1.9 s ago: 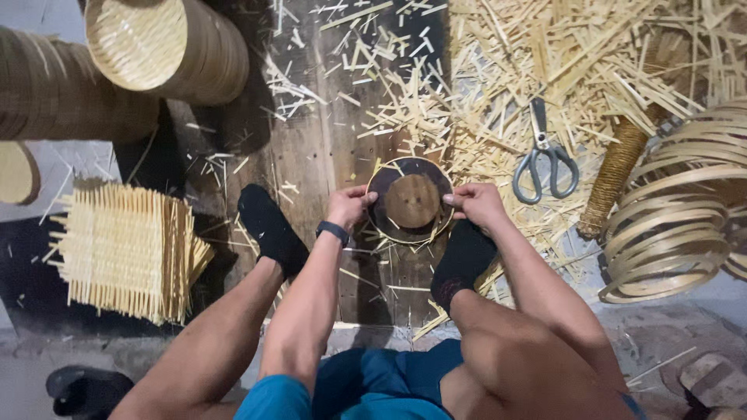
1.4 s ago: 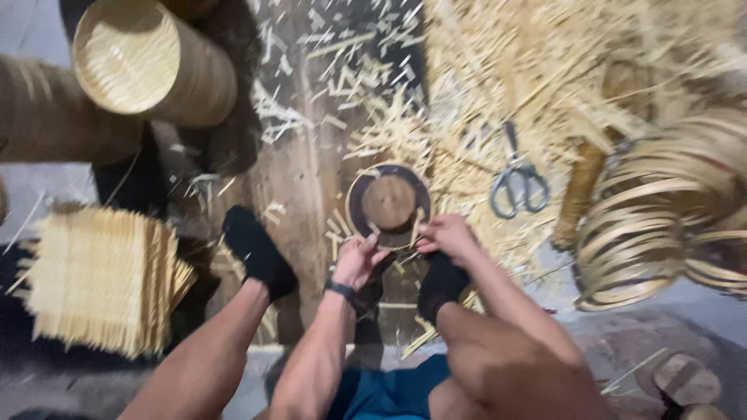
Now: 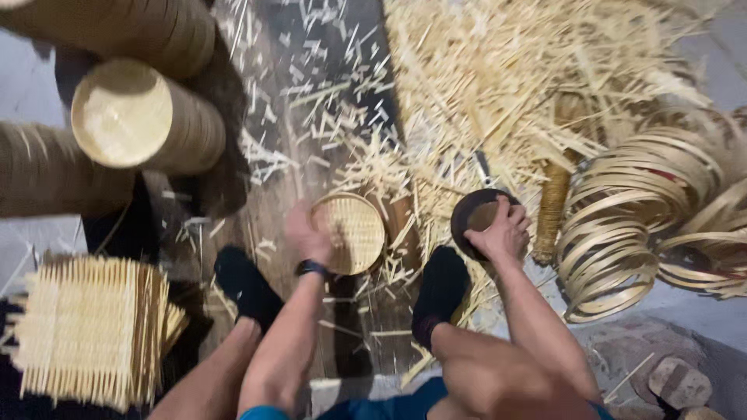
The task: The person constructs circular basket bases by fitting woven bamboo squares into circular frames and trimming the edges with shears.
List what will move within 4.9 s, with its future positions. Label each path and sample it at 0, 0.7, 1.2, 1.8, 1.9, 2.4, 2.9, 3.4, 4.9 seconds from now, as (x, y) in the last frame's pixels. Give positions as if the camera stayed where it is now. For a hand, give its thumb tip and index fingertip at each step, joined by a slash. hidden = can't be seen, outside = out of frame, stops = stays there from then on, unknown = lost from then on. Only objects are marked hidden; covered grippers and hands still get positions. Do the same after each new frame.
round woven bamboo tray: (347, 233) (168, 110) (107, 109) (105, 124) stops
dark round wooden mold: (486, 223) (475, 221) (475, 218) (442, 210) (405, 218) (351, 224) (351, 224) (351, 224) hidden
woven bamboo square: (82, 330) (82, 330) (82, 330) (82, 330) (82, 330) (82, 330) (53, 348) (65, 333) (352, 228)
left hand: (321, 211)/(312, 205) (213, 166)/(210, 149) (161, 144)/(164, 132) (300, 185)/(284, 167) (348, 200)/(348, 192) (151, 259)/(133, 249) (109, 325)/(109, 326) (128, 343)/(99, 331) (343, 280)/(353, 259)
right hand: (466, 234)/(501, 196) (465, 230)/(498, 193) (470, 227)/(503, 188) (457, 205)/(465, 183) (445, 199)/(437, 190) (403, 229)/(399, 229) (408, 226)/(405, 226) (408, 225)/(403, 226) (395, 220)/(392, 210)

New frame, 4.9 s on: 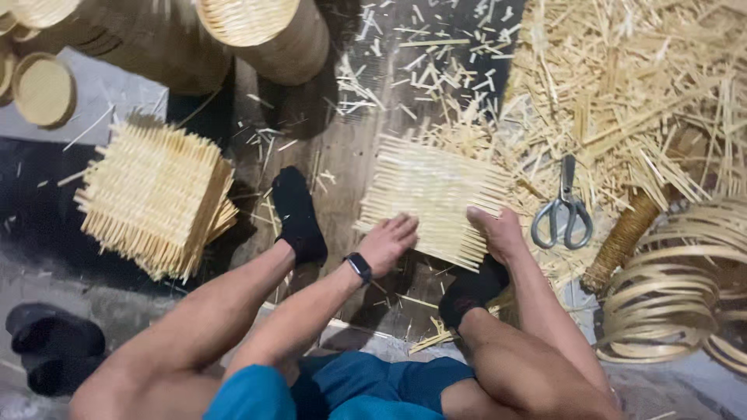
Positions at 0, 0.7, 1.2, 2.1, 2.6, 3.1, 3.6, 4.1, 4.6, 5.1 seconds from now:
bamboo hoop: hidden hidden hidden hidden outside outside (708, 265) (503, 133) (476, 139) (478, 269)
left hand: (402, 250)/(421, 232) (386, 194)/(379, 185) (414, 224)/(431, 210) (413, 243)/(433, 217) (427, 233)/(440, 219) (437, 230)/(452, 216) (505, 187)/(507, 165) (424, 133)/(432, 154) (376, 91)/(408, 112) (464, 198)/(481, 191)
right hand: (475, 210)/(472, 200) (463, 203)/(471, 196) (470, 200)/(481, 193) outside (683, 346)/(701, 351) outside outside (623, 142)/(576, 163) (475, 257)/(490, 237) (500, 252)/(531, 232)

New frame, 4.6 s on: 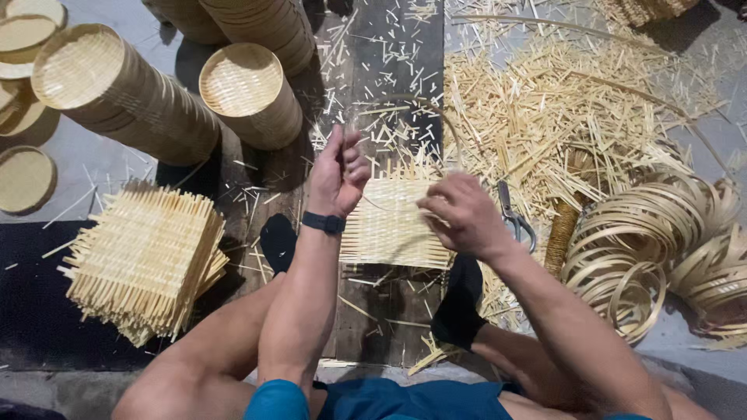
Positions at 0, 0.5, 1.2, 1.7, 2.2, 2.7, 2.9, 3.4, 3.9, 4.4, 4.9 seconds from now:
woven bamboo square: (394, 219) (394, 219) (394, 219) (394, 219) (394, 219) (394, 219) (394, 219) (394, 219) (394, 219) (394, 219) (387, 206)
bamboo hoop: (403, 146) (421, 232) (444, 282) (420, 205) (417, 210) (399, 192) (394, 225) (386, 225) (386, 228) (387, 229) (387, 218)
left hand: (332, 125)/(355, 137) (403, 189)/(414, 186) (389, 174)/(395, 225) (361, 161)/(368, 176) (369, 162)/(365, 178) (349, 173)/(351, 175) (353, 204)/(351, 203) (352, 222)/(346, 217) (350, 226)/(345, 221) (351, 228)/(348, 224) (384, 189)/(384, 180)
right hand: (418, 228)/(425, 210) (429, 199)/(442, 176) (408, 230)/(409, 225) (484, 164)/(459, 183) (476, 162)/(471, 186) (441, 191)/(442, 188) (431, 210)/(434, 208) (422, 220)/(425, 217) (422, 224)/(425, 220) (424, 227)/(427, 223) (366, 267)/(368, 224)

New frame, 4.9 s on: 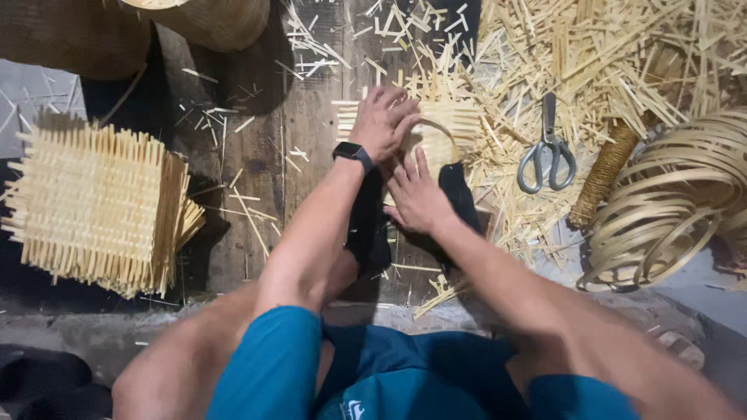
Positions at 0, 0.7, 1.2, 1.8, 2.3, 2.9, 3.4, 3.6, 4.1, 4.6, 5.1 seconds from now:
dark round wooden mold: hidden (409, 186) (412, 205) (406, 160) (428, 131) (425, 145) (437, 151) (438, 154) (438, 136) stops
woven bamboo square: (414, 142) (409, 159) (417, 162) (405, 162) (422, 139) (418, 150) (433, 155) (434, 158) (433, 140) stops
bamboo hoop: (413, 157) hidden hidden (407, 164) (425, 133) (422, 147) (435, 152) (436, 155) (436, 141) stops
gray metal shears: (547, 145) (547, 145) (547, 145) (527, 150) (523, 196) (462, 178) (480, 173) (486, 171) (496, 166) (497, 179) (484, 166)
left hand: (412, 116)/(413, 102) (411, 110)/(411, 111) (415, 122)/(413, 109) (392, 210)/(403, 189) (439, 164)/(429, 114) (433, 175)/(420, 122) (445, 187)/(445, 135) (443, 191)/(450, 141) (476, 179)/(498, 182) (495, 219)/(509, 210) (476, 201)/(488, 190)
right hand: (384, 220)/(389, 166) (418, 111)/(416, 100) (497, 96)/(493, 95) (524, 187)/(541, 175) (522, 222)/(521, 217) (456, 193)/(464, 208) (495, 186)/(513, 174) (503, 181)/(516, 168) (502, 180)/(520, 159) (505, 192)/(514, 189) (496, 188)/(506, 180)

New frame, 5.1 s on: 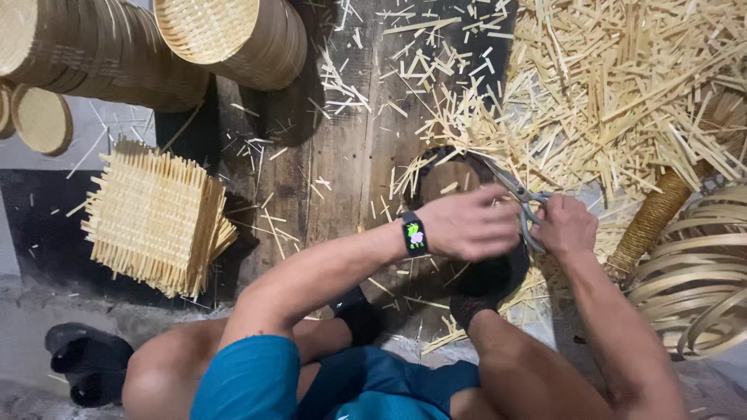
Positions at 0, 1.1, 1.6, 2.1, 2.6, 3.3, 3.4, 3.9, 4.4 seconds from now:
gray metal shears: (525, 198) (521, 190) (517, 200) (520, 194) (523, 193) (503, 181) (509, 185) (511, 186) (538, 182)
left hand: (494, 248)/(507, 239) (465, 225)/(474, 170) (471, 221)/(478, 175) (447, 232)/(481, 195) (443, 226)/(476, 204) (457, 220)/(469, 178) (449, 223)/(467, 182) (447, 232)/(466, 178) (436, 228)/(467, 191)
right hand: (538, 222)/(550, 214) (526, 204)/(552, 195) (519, 198)/(544, 181) (521, 204)/(540, 202) (526, 214)/(546, 203) (509, 197)/(532, 178) (517, 211)/(537, 207) (525, 216)/(538, 200) (533, 210)/(544, 196)

